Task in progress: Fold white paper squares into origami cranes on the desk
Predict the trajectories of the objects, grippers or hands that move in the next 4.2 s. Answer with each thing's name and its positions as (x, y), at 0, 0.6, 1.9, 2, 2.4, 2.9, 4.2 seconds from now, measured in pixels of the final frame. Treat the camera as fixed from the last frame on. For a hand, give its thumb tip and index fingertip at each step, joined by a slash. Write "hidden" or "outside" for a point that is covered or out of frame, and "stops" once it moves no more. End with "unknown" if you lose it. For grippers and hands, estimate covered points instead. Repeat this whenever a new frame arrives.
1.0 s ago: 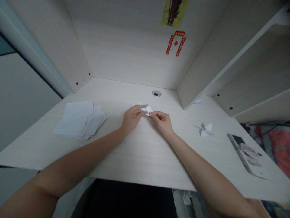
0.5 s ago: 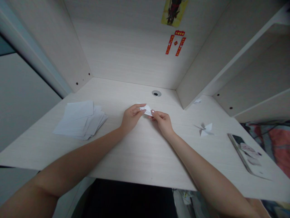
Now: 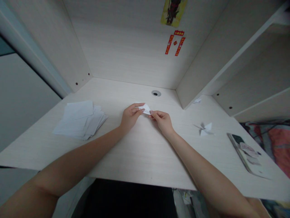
left hand: (145, 111)/(144, 105) (144, 110)/(145, 105) (147, 112)/(146, 106) (147, 113)/(146, 106) (144, 109)/(141, 103) (144, 109)/(139, 101) (147, 114)/(148, 108)

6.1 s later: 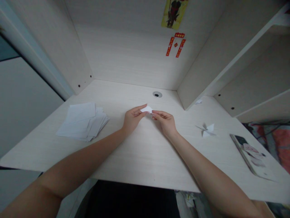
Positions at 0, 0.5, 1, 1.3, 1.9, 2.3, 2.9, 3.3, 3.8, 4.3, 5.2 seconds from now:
left hand: (149, 113)/(147, 105) (148, 113)/(147, 106) (148, 112)/(147, 106) (147, 111)/(146, 105) (147, 111)/(146, 105) (146, 111)/(145, 104) (147, 112)/(146, 105) (147, 112)/(145, 106) (147, 111)/(145, 106) (147, 112)/(146, 107) (150, 115)/(149, 115)

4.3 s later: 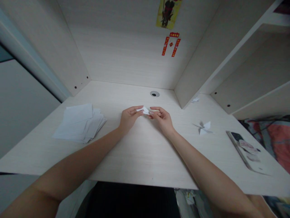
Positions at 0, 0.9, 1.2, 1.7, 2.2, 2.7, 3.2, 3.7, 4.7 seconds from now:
left hand: (145, 112)/(143, 106) (147, 115)/(147, 115) (146, 114)/(146, 117) (146, 113)/(146, 117) (144, 111)/(143, 117) (144, 111)/(144, 117) (141, 108)/(143, 113) (141, 108)/(143, 114) (143, 110)/(144, 107)
right hand: (151, 113)/(151, 109) (149, 115)/(154, 114) (148, 115)/(152, 115) (148, 115)/(152, 116) (147, 116)/(152, 116) (148, 116)/(154, 116) (147, 117)/(151, 115) (147, 117)/(151, 115) (150, 115)/(150, 107)

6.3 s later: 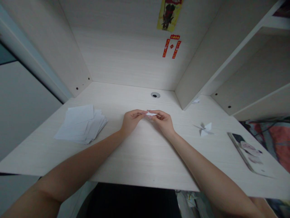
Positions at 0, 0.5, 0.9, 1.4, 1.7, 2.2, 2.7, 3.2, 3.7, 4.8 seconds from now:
left hand: (146, 115)/(147, 112) (148, 115)/(147, 115) (148, 116)/(147, 115) (148, 116)/(145, 116) (148, 117)/(144, 117) (148, 117)/(142, 117) (149, 117)/(144, 110) (148, 116)/(147, 114) (148, 115)/(147, 114) (148, 115)/(146, 111)

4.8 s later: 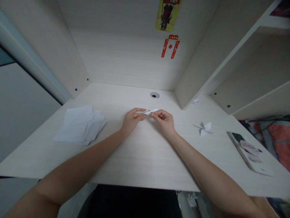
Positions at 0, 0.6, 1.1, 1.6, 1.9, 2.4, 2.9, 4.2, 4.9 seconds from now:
left hand: (148, 115)/(146, 111) (147, 114)/(146, 112) (147, 114)/(146, 112) (148, 116)/(147, 113) (147, 115)/(146, 112) (147, 116)/(146, 113) (148, 116)/(146, 113) (150, 119)/(150, 118) (150, 117)/(149, 119)
right hand: (152, 115)/(152, 115) (152, 114)/(152, 113) (152, 114)/(153, 114) (151, 114)/(150, 113) (152, 114)/(151, 113) (152, 114)/(152, 113) (153, 114)/(155, 116) (155, 113)/(157, 112) (154, 113)/(160, 108)

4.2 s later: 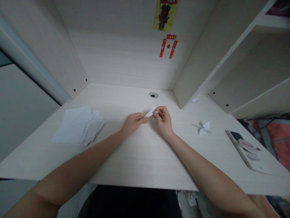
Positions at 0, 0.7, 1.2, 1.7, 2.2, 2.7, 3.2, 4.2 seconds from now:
partly folded white paper crane: (151, 112) (152, 110) (153, 110) (155, 109) (155, 109) (157, 111) (156, 110) (155, 110)
right hand: (154, 113)/(156, 112) (152, 113)/(159, 107) (149, 115)/(149, 119) (152, 113)/(151, 116) (152, 113)/(151, 116) (149, 115)/(148, 118) (149, 114)/(149, 119) (149, 115)/(148, 121)

